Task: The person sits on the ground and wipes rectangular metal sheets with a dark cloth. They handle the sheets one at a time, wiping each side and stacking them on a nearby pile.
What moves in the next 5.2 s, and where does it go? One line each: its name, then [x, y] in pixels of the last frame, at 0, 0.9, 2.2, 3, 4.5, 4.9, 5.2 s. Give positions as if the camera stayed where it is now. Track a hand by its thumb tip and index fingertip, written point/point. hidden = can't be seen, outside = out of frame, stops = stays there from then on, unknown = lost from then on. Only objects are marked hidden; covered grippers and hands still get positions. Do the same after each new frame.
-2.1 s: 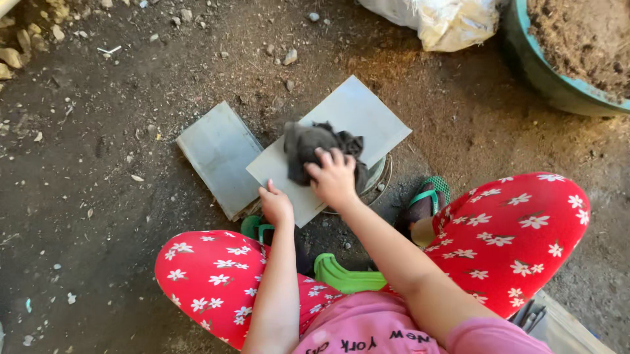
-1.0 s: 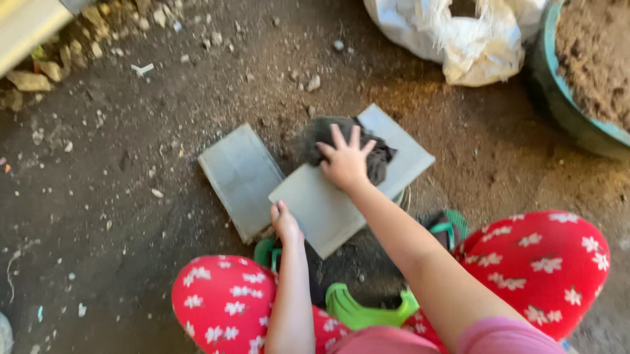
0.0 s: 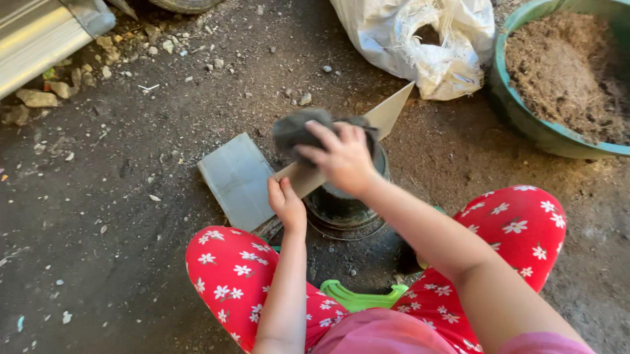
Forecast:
dark cloth: [320, 136] [408, 132] [401, 119] [436, 145] [361, 109] [346, 148] [431, 135]
rectangular metal sheet: [343, 143] [332, 139] [370, 110] [347, 152] [346, 178] [349, 175] [351, 175]
left hand: [284, 177]/[285, 176] [268, 186]/[270, 184] [395, 63]/[374, 61] [307, 172]/[315, 167] [301, 203]/[299, 200] [301, 206]/[300, 202] [304, 208]/[304, 204]
right hand: [319, 159]/[299, 148] [411, 104]/[411, 91] [420, 91]/[421, 72] [452, 136]/[457, 122] [358, 127]/[353, 110] [336, 159]/[324, 148] [408, 125]/[412, 111]

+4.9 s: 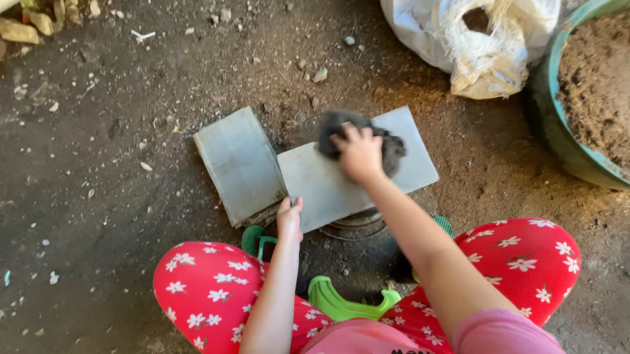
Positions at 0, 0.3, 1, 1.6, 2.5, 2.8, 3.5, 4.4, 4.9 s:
dark cloth: [359, 143] [456, 140] [408, 157] [436, 116] [517, 120] [489, 116] [418, 151] [365, 146] [450, 135]
rectangular metal sheet: [357, 169] [360, 169] [342, 164] [343, 167] [337, 118] [335, 150] [350, 190] [348, 191] [345, 173]
left hand: [302, 196]/[301, 190] [305, 199]/[305, 194] [305, 203]/[302, 197] [399, 82]/[428, 81] [339, 23]/[328, 27] [254, 132]/[257, 139] [280, 189]/[282, 198] [279, 188]/[276, 191] [269, 177]/[269, 180]
right hand: [347, 153]/[336, 138] [433, 125]/[440, 108] [402, 170]/[391, 155] [432, 141]/[415, 108] [524, 108]/[524, 80] [484, 120]/[480, 83] [406, 169]/[405, 150] [344, 152]/[338, 136] [472, 100]/[474, 92]

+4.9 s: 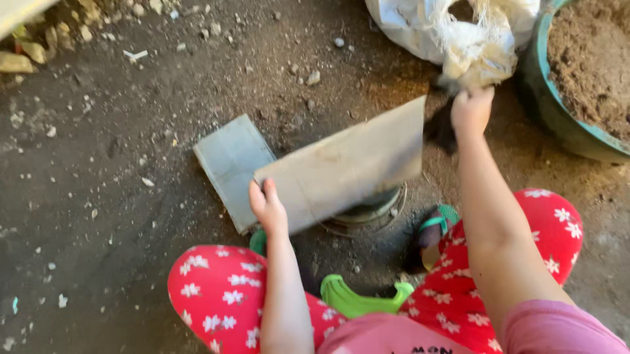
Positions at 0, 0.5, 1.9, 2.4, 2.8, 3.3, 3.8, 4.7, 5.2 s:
dark cloth: [445, 120] [342, 133] [398, 167] [398, 167] [398, 167] [390, 150] [399, 154] [394, 143] [355, 153]
rectangular metal sheet: [345, 169] [330, 166] outside outside outside hidden hidden hidden hidden
rectangular metal sheet: [234, 167] [234, 167] [234, 167] [234, 167] [234, 167] [234, 167] [242, 172] [256, 127] [364, 170]
left hand: [269, 179]/[270, 182] [268, 186]/[261, 186] [290, 154]/[289, 144] [295, 143]/[292, 132] [295, 171]/[295, 166] [273, 213]/[260, 213] [235, 222]/[236, 224] [193, 188]/[200, 184] [283, 172]/[286, 171]
right hand: [463, 83]/[464, 76] [349, 159]/[334, 147] outside outside outside [365, 164]/[371, 142] [377, 171]/[379, 155] [391, 145]/[406, 117] [367, 173]/[355, 143]

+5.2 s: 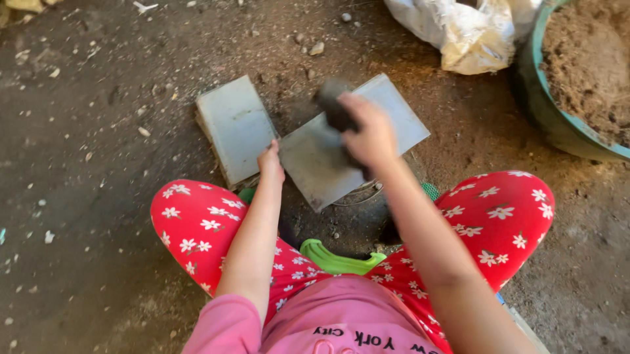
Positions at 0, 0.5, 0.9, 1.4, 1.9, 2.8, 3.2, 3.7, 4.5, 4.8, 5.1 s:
dark cloth: [341, 113] [369, 119] [422, 65] [388, 102] [424, 75] [495, 69] [479, 72] [414, 79] [439, 96] [371, 96] [334, 148]
rectangular metal sheet: [352, 143] [348, 154] [351, 152] [342, 155] [347, 133] [346, 133] [347, 141] [338, 165] [345, 147] [332, 145] [337, 141]
left hand: [274, 135]/[277, 136] [271, 151]/[279, 151] [270, 138]/[277, 143] [269, 140]/[274, 141] [294, 159]/[295, 162] unknown
right hand: [350, 134]/[342, 101] [364, 133]/[355, 117] [418, 78]/[405, 59] [362, 102]/[352, 92] [433, 70]/[424, 46] [489, 64]/[490, 36] [493, 66]/[499, 40] [414, 86]/[406, 61] [418, 85]/[417, 71] [364, 111]/[356, 100] [325, 165]/[316, 148]

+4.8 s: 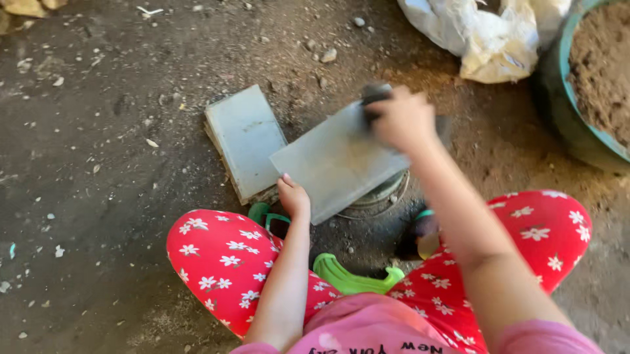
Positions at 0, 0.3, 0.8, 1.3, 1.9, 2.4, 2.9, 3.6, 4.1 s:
dark cloth: [389, 110] [349, 163] [465, 100] [313, 131] [453, 64] [399, 75] [438, 102] [427, 112] [442, 146]
rectangular metal sheet: [346, 159] [351, 154] [353, 153] [370, 144] [364, 132] [347, 135] [337, 118] [380, 86] [369, 81]
left hand: [285, 172]/[287, 176] [282, 175]/[283, 180] [283, 162]/[289, 164] [299, 155]/[298, 148] [298, 161]/[297, 157] [291, 166]/[294, 167] [281, 169]/[278, 172] [324, 156]/[325, 155] [318, 143]/[320, 134]
right hand: [382, 127]/[373, 114] [340, 181]/[331, 164] [461, 96]/[458, 74] [310, 153]/[287, 138] [463, 81]/[449, 43] [413, 93]/[399, 81] [463, 87]/[462, 57] [454, 95]/[456, 73] [470, 142]/[476, 113]

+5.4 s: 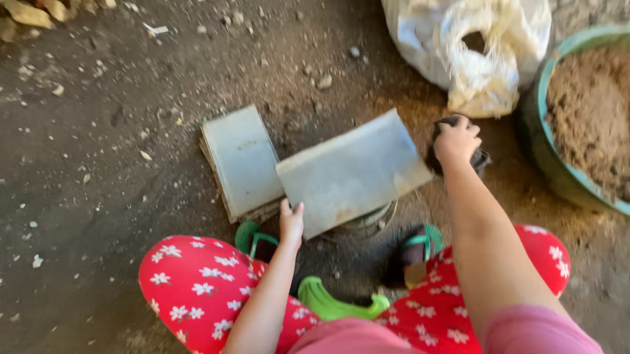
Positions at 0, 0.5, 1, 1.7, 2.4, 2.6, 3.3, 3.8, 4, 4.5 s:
dark cloth: [453, 148] [317, 168] [447, 146] [426, 128] [494, 139] [479, 139] [409, 147] [403, 148] [344, 159] [452, 162]
rectangular metal sheet: [352, 173] [354, 178] [351, 178] [350, 162] [353, 169] [354, 177] [354, 189] [337, 163] [340, 159] [335, 161]
left hand: [300, 198]/[295, 193] [288, 189]/[286, 192] [293, 200]/[290, 203] [396, 103]/[416, 97] [341, 147]/[308, 111] [324, 159]/[282, 143] [300, 193]/[295, 195] [291, 187]/[284, 187] [292, 186]/[286, 190] [281, 182]/[280, 181]
right hand: [434, 131]/[431, 122] [299, 182]/[291, 166] [446, 127]/[443, 119] [439, 158]/[419, 129] [503, 137]/[497, 109] [485, 137]/[478, 109] [396, 157]/[395, 143] [403, 148]/[394, 132] [343, 186]/[336, 164] [445, 155]/[446, 137]

